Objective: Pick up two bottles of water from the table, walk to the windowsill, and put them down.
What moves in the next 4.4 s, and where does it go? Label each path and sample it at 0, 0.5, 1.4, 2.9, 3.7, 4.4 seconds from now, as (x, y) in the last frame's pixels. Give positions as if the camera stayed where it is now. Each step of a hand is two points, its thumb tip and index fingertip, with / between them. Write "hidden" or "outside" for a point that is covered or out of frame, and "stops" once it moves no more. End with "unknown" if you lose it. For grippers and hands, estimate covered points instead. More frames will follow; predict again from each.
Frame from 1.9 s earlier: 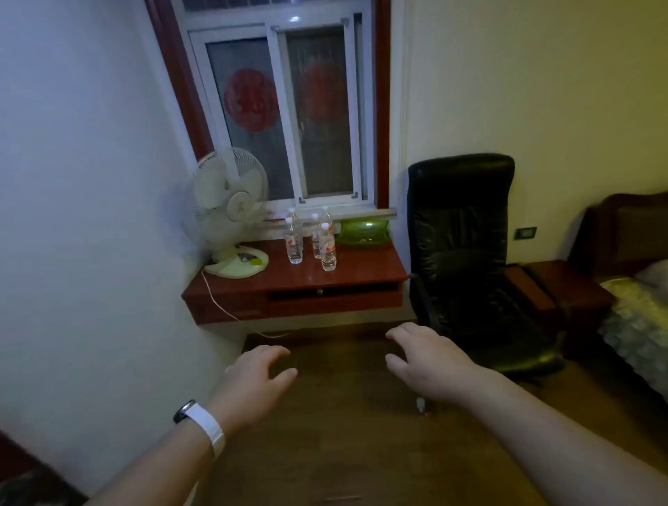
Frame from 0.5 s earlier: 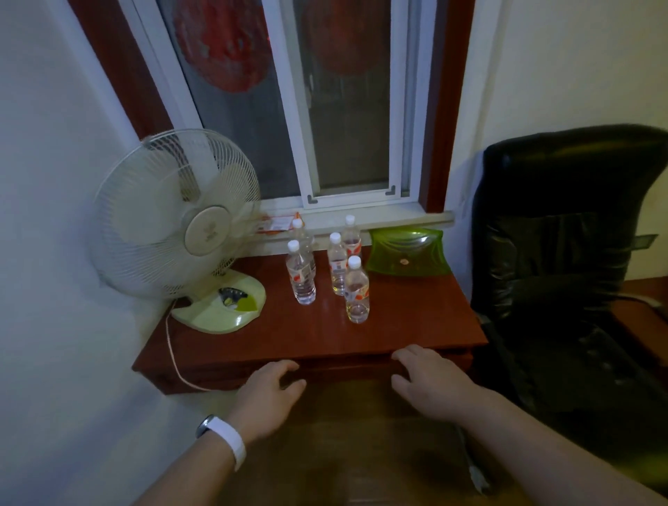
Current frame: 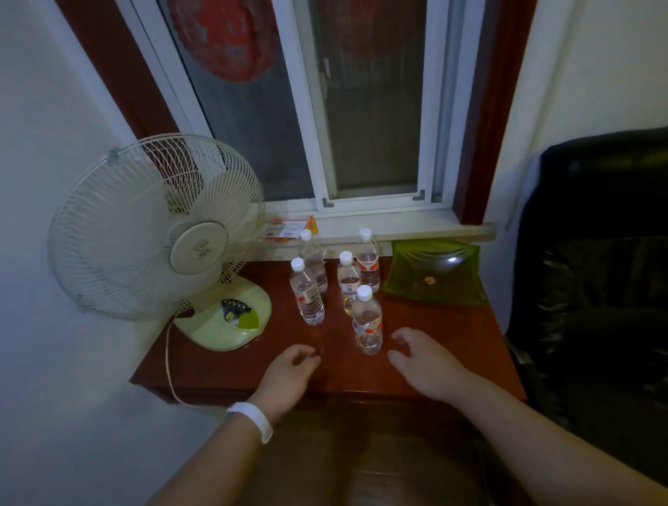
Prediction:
clear water bottle with white cap: (307, 293) (307, 293) (305, 290) (398, 315) outside hidden
clear water bottle with white cap: (367, 321) (367, 321) (356, 300) (483, 355) hidden hidden
left hand: (317, 357)/(318, 352) (317, 328)/(322, 329) (316, 302)/(301, 292) (401, 327)/(405, 306) outside unknown
right hand: (386, 351)/(388, 336) (355, 330)/(374, 321) (339, 301)/(352, 286) (460, 347)/(481, 338) unknown

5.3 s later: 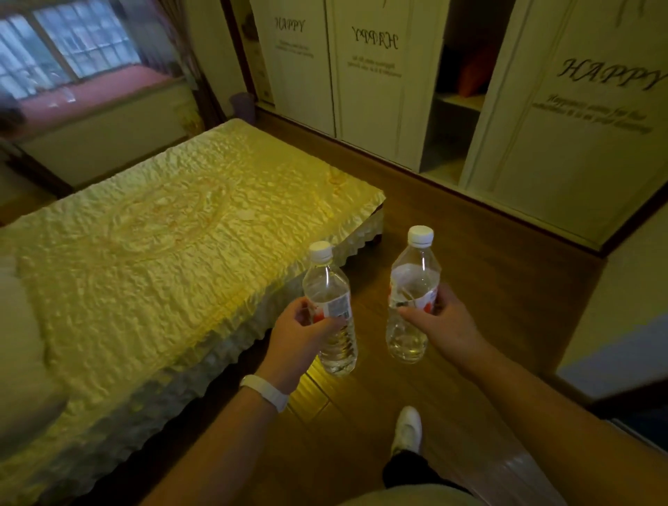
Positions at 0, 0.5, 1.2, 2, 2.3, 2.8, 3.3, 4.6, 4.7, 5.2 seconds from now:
clear water bottle with white cap: (331, 310) (385, 190) (401, 120) (418, 69) (420, 55) (386, 54) (348, 39) (263, 24) (255, 25) (233, 15)
clear water bottle with white cap: (412, 296) (457, 181) (448, 114) (458, 66) (455, 51) (414, 43) (372, 29) (279, 21) (271, 22) (247, 6)
left hand: (345, 321)/(332, 304) (395, 197)/(386, 186) (406, 123)/(402, 117) (423, 69)/(418, 68) (425, 56)/(419, 53) (392, 52)/(384, 56) (353, 39)/(347, 39) (266, 24)/(262, 24) (258, 25)/(254, 24) (237, 14)/(232, 16)
right hand: (399, 308)/(411, 282) (448, 188)/(454, 173) (438, 115)/(451, 111) (451, 63)/(460, 64) (449, 50)/(455, 50) (409, 45)/(412, 43) (369, 30)/(371, 29) (277, 21)/(276, 21) (269, 22)/(268, 23) (245, 7)/(245, 7)

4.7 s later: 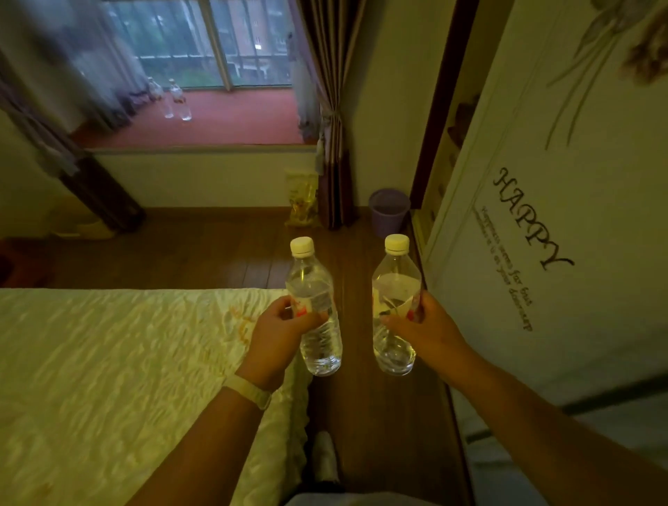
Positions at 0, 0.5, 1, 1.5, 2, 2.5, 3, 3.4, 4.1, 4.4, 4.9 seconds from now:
clear water bottle with white cap: (314, 308) (324, 187) (334, 132) (281, 109) (224, 88) (186, 76) (150, 50) (105, 65) (82, 66) (91, 67) (108, 62)
clear water bottle with white cap: (396, 306) (387, 184) (375, 126) (320, 108) (260, 84) (215, 71) (185, 64) (145, 73) (125, 72) (125, 73) (136, 66)
left hand: (324, 318)/(315, 302) (331, 201)/(324, 190) (338, 144)/(327, 138) (286, 120)/(276, 115) (231, 101)/(223, 94) (194, 85)/(183, 84) (158, 61)/(147, 58) (115, 73)/(107, 76) (92, 76)/(86, 74) (100, 77)/(95, 76) (117, 75)/(112, 70)
right hand: (379, 318)/(394, 292) (372, 189)/(386, 177) (367, 129)/(373, 123) (314, 111)/(316, 106) (254, 85)/(258, 87) (210, 70)/(213, 76) (182, 66)/(183, 66) (142, 76)/(143, 74) (120, 77)/(125, 74) (121, 78)/(126, 74) (132, 72)/(135, 64)

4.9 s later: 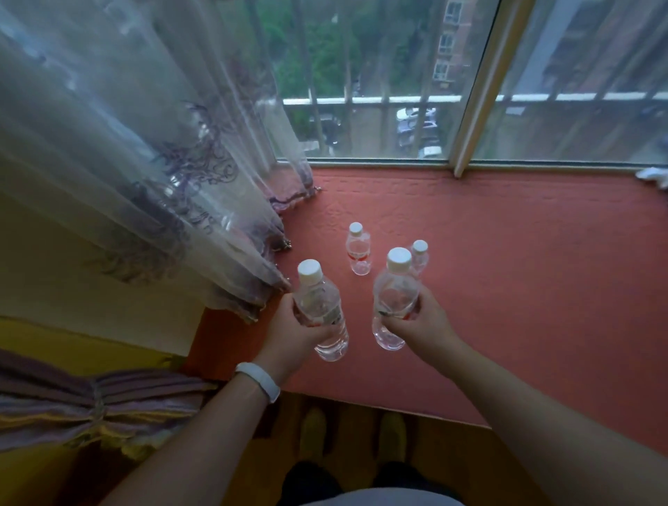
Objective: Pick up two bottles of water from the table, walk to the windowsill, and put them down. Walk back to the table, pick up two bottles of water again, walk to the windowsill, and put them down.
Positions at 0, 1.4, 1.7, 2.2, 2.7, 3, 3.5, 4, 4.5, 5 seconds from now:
clear water bottle with white cap: (322, 312) (343, 276) (340, 275) (340, 275) (340, 275) (340, 275) hidden hidden hidden hidden
left hand: (338, 333)/(316, 301) (356, 291)/(336, 275) (350, 299)/(329, 274) (326, 317)/(324, 300) (349, 300)/(354, 288) (422, 351)/(429, 331) outside outside unknown
right hand: (383, 321)/(392, 292) (379, 305)/(400, 294) (376, 314)/(404, 300) (395, 316)/(420, 304) (429, 340)/(433, 338) (522, 417)/(526, 409) outside unknown

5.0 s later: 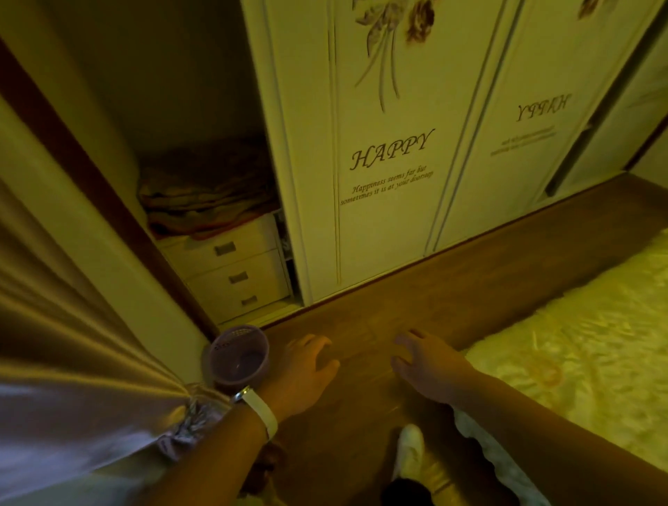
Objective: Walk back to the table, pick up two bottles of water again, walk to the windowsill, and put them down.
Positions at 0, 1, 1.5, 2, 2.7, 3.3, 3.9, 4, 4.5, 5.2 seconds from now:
left hand: (338, 357)/(334, 337) (429, 195)/(424, 196) (449, 147)/(450, 150) (494, 140)/(493, 143) (580, 127)/(579, 131) (634, 113)/(634, 119) outside outside outside outside
right hand: (388, 355)/(390, 333) (464, 204)/(466, 201) (477, 150)/(481, 155) (519, 145)/(518, 152) (604, 136)/(605, 146) (660, 114)/(667, 123) outside outside outside outside

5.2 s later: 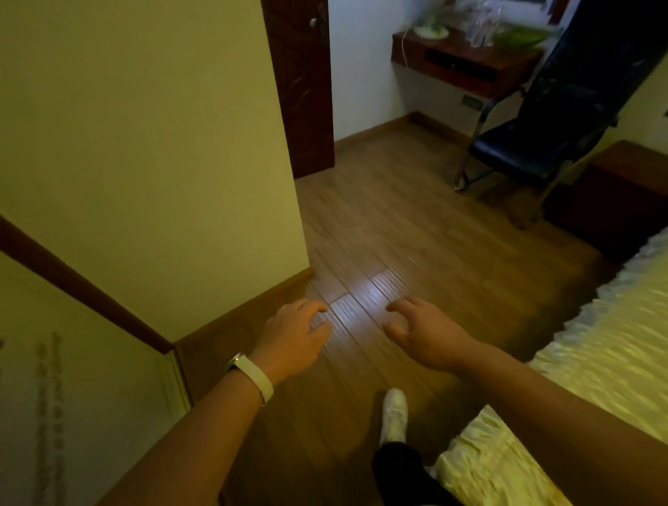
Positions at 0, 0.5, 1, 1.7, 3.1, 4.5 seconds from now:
left hand: (329, 319)/(328, 308) (379, 187)/(373, 188) (384, 135)/(381, 137) (366, 83)/(368, 82) (390, 32)/(391, 33) (453, 12)/(454, 14)
right hand: (382, 321)/(384, 302) (420, 187)/(422, 183) (408, 138)/(412, 141) (389, 87)/(394, 91) (404, 31)/(408, 33) (467, 12)/(470, 17)

